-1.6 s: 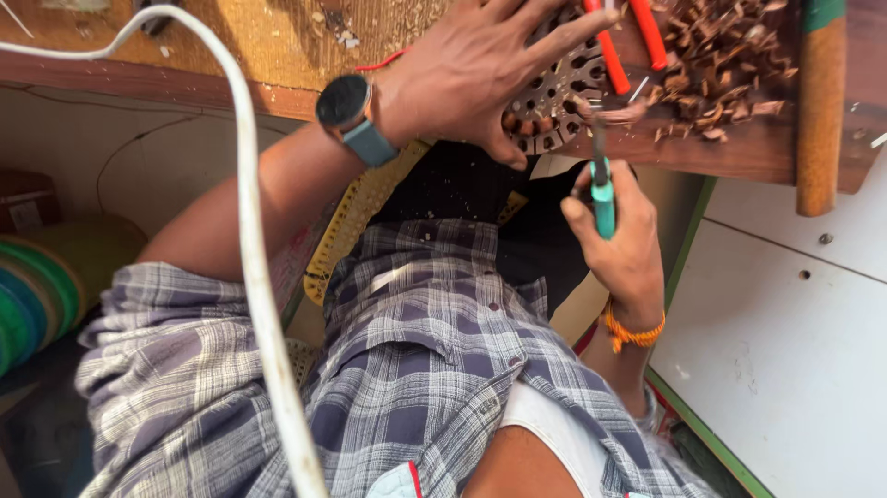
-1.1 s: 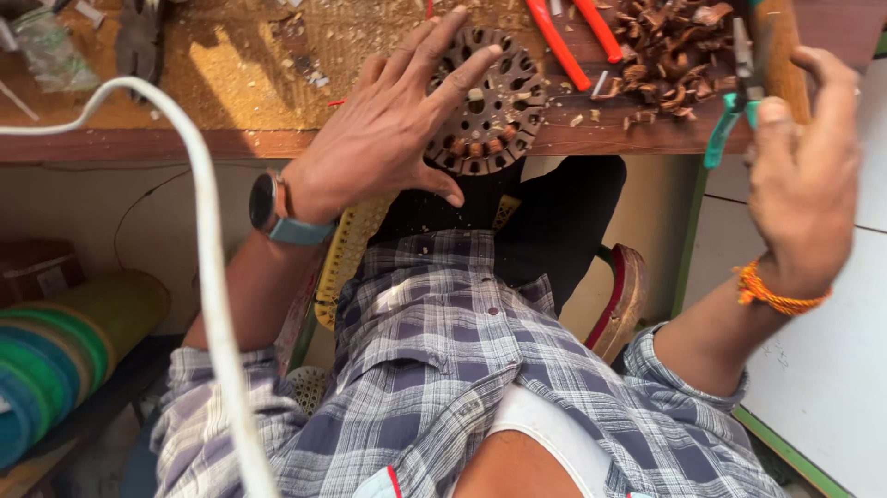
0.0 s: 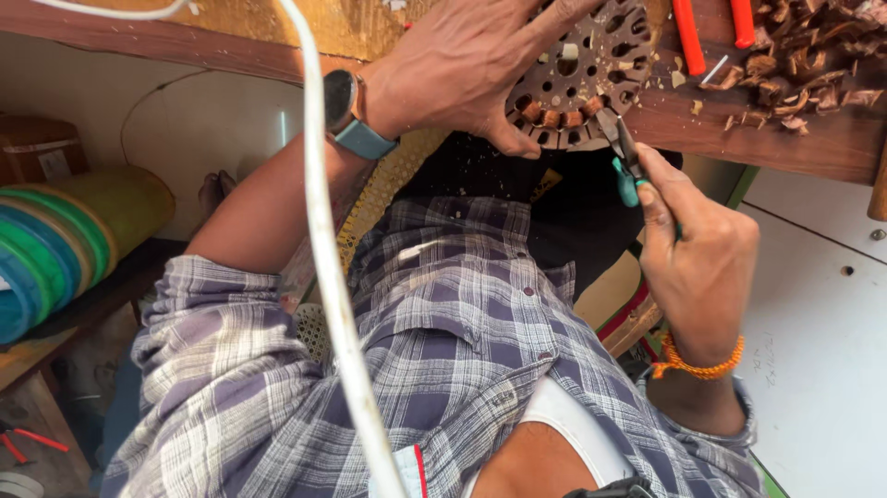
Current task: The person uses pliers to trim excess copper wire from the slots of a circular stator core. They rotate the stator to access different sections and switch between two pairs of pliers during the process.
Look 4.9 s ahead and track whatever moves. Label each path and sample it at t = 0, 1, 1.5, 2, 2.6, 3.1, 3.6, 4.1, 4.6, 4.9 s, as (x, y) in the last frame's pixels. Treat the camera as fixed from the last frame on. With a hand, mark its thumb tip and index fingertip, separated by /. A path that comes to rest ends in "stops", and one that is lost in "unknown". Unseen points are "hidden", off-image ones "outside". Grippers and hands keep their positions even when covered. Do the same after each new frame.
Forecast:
teal-handled long-nose pliers: (628, 169) (625, 156) (601, 172) (601, 163) (603, 183) (577, 184) (682, 216) (854, 138) (662, 172) (612, 171)
left hand: (527, 150)/outside (526, 149)/outside (527, 155)/outside (527, 147)/outside (520, 144)/outside (521, 143)/outside (521, 137)/outside (544, 146)/outside (555, 136)/outside (551, 141)/outside
right hand: (651, 180)/(652, 144) (609, 191)/(610, 147) (617, 202)/(594, 202) (578, 177)/(569, 172) (606, 205)/(567, 202) (558, 200)/(547, 188) (679, 245)/(624, 242) (881, 159)/outside (682, 201)/(696, 160) (625, 187)/(635, 151)

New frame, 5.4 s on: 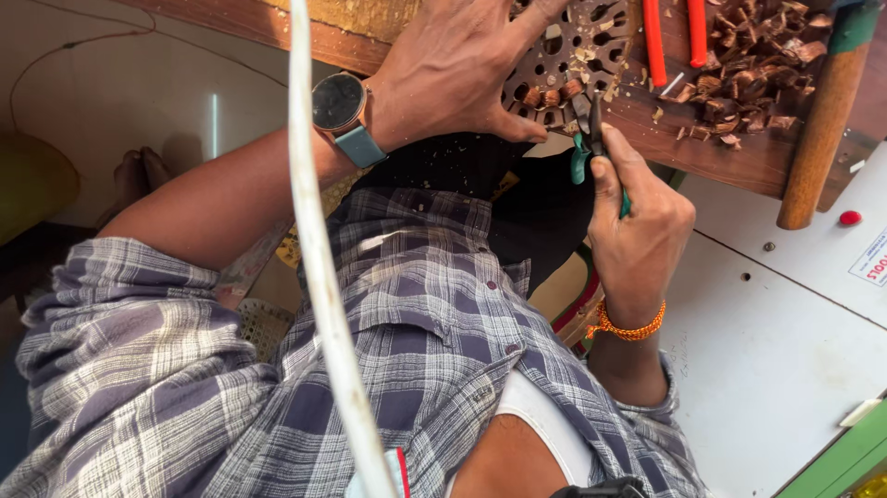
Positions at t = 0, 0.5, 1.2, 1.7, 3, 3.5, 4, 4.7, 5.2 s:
teal-handled long-nose pliers: (595, 152) (595, 159) (575, 163) (559, 162) (678, 150) (786, 160) (595, 185) (580, 172) (584, 177)
left hand: (533, 143)/outside (537, 145)/outside (531, 140)/outside (525, 138)/outside (527, 136)/outside (506, 143)/(590, 9) (515, 137)/outside unknown
right hand: (599, 162)/(612, 129) (588, 184)/(599, 152) (579, 207)/(560, 196) (532, 196)/(529, 164) (646, 161)/(650, 154) (777, 207)/(812, 166) (601, 217)/(611, 171) (586, 178)/(599, 147) (568, 205)/(551, 208)

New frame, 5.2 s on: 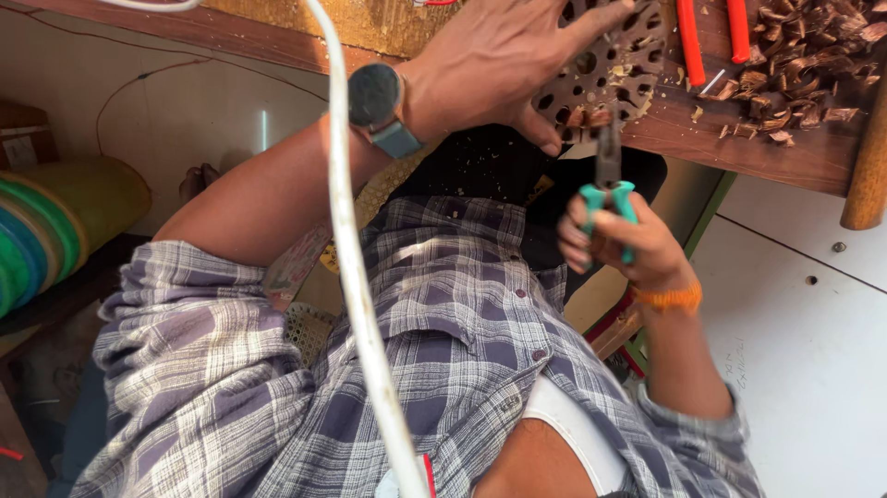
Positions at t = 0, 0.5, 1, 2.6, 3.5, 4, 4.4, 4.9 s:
teal-handled long-nose pliers: (607, 188) (594, 194) (575, 180) (600, 208) (592, 190) (569, 200) (670, 205) outside
left hand: (538, 147)/(625, 4) (532, 159)/(618, 12) (532, 146)/outside (536, 146)/(622, 29) unknown
right hand: (590, 217)/(573, 219) (578, 216)/(549, 213) (546, 183)/(546, 168) (605, 220)/(617, 176) (586, 207)/(559, 215) (577, 197)/(550, 215) (634, 196)/(623, 191) outside

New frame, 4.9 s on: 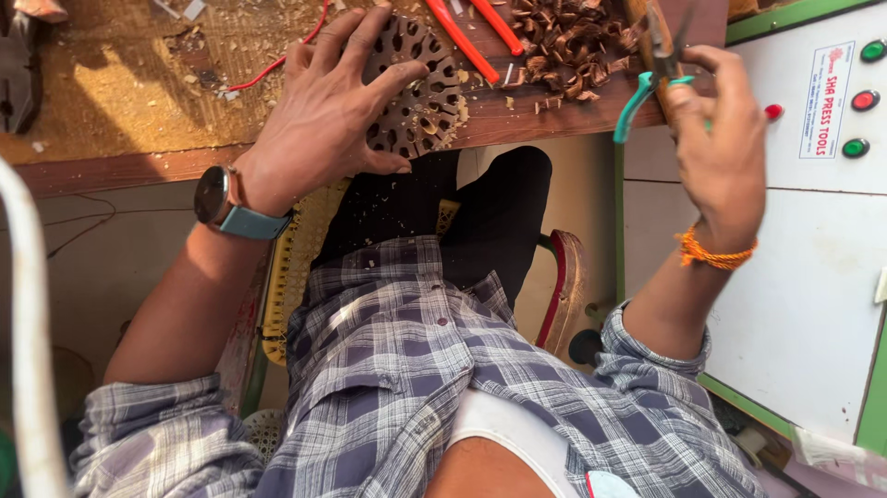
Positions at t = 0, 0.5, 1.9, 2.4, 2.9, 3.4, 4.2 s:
slotted round stator core section: (402, 89) (409, 85) (248, 84) (308, 143) (386, 152) (393, 152) (231, 77)
slotted round stator core section: hidden hidden (255, 84) (325, 138) (409, 146) (415, 144) (510, 38)
teal-handled long-nose pliers: (663, 83) (787, 23) hidden hidden (714, 130) stops
left hand: (395, 175)/(422, 66) (414, 178)/(433, 29) (141, 151)/(261, 42) (288, 227)/(254, 48) (443, 238)/(310, 73) (442, 234)/(334, 72) (132, 155)/(230, 20)
right hand: (681, 89)/(699, 52) (751, 53)/(748, 39) (644, 115)/(634, 97) (420, 247)/(414, 142) (464, 225)/(444, 33) (450, 212)/(430, 25) (638, 35)/outside

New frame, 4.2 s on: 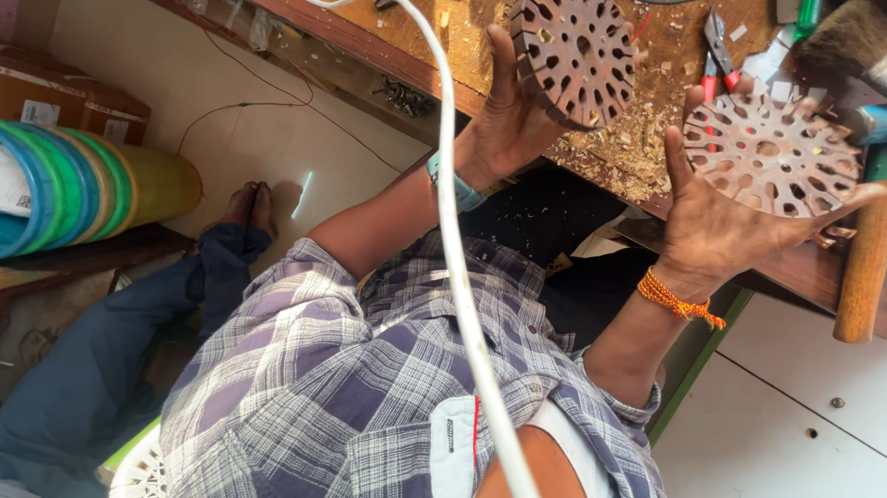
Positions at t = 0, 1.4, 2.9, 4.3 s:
slotted round stator core section: (574, 55) (623, 123) (615, 141) (592, 133)
slotted round stator core section: (769, 155) (682, 146) (629, 148) (600, 138)
left hand: (490, 55)/(592, 27) (595, 212)/(620, 57) (586, 221)/(613, 71) (529, 132)/(609, 128)
right hand: (883, 208)/(811, 102) (682, 204)/(746, 110) (623, 181)/(658, 112) (518, 217)/(642, 117)

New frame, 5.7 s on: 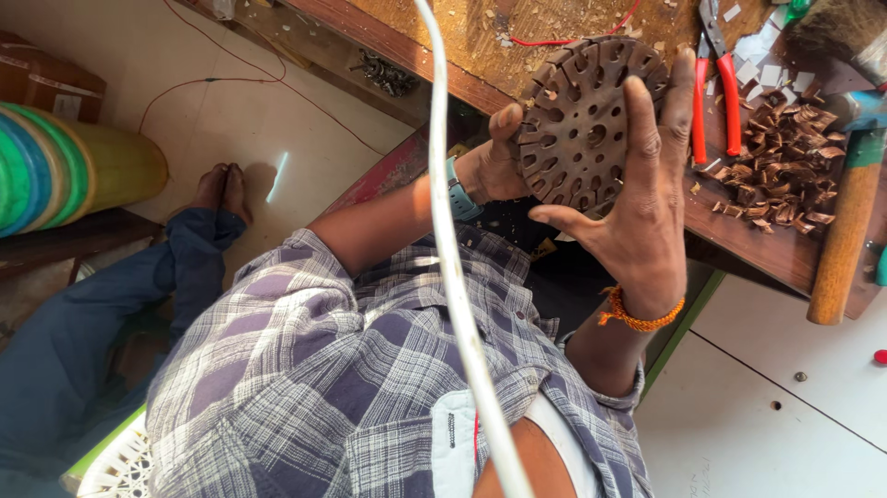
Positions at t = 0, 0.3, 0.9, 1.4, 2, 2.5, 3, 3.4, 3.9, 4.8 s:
slotted round stator core section: (588, 122) (587, 119) (594, 128) (591, 133) (589, 134) (595, 112) (589, 84) (584, 80) (595, 76) (704, 136)
slotted round stator core section: (596, 130) (596, 128) (599, 132) (595, 136) (594, 139) (607, 120) (603, 86) (593, 77) (607, 81) (702, 150)
left hand: (516, 109)/(617, 111) (517, 113)/(616, 109) (520, 120)/(615, 106) (513, 125)/(606, 99) (511, 134)/(604, 82) (546, 148)/(604, 41) (584, 80)/(594, 61) (597, 87)/(589, 69) (537, 124)/(608, 63) (618, 164)/(638, 110)
right hand: (527, 225)/(639, 92) (519, 213)/(665, 87) (522, 221)/(662, 97) (520, 213)/(671, 99) (517, 223)/(663, 89) (529, 212)/(670, 91) (555, 157)/(620, 98) (600, 124)/(625, 94) (713, 171)/(659, 160) (690, 198)/(687, 165)

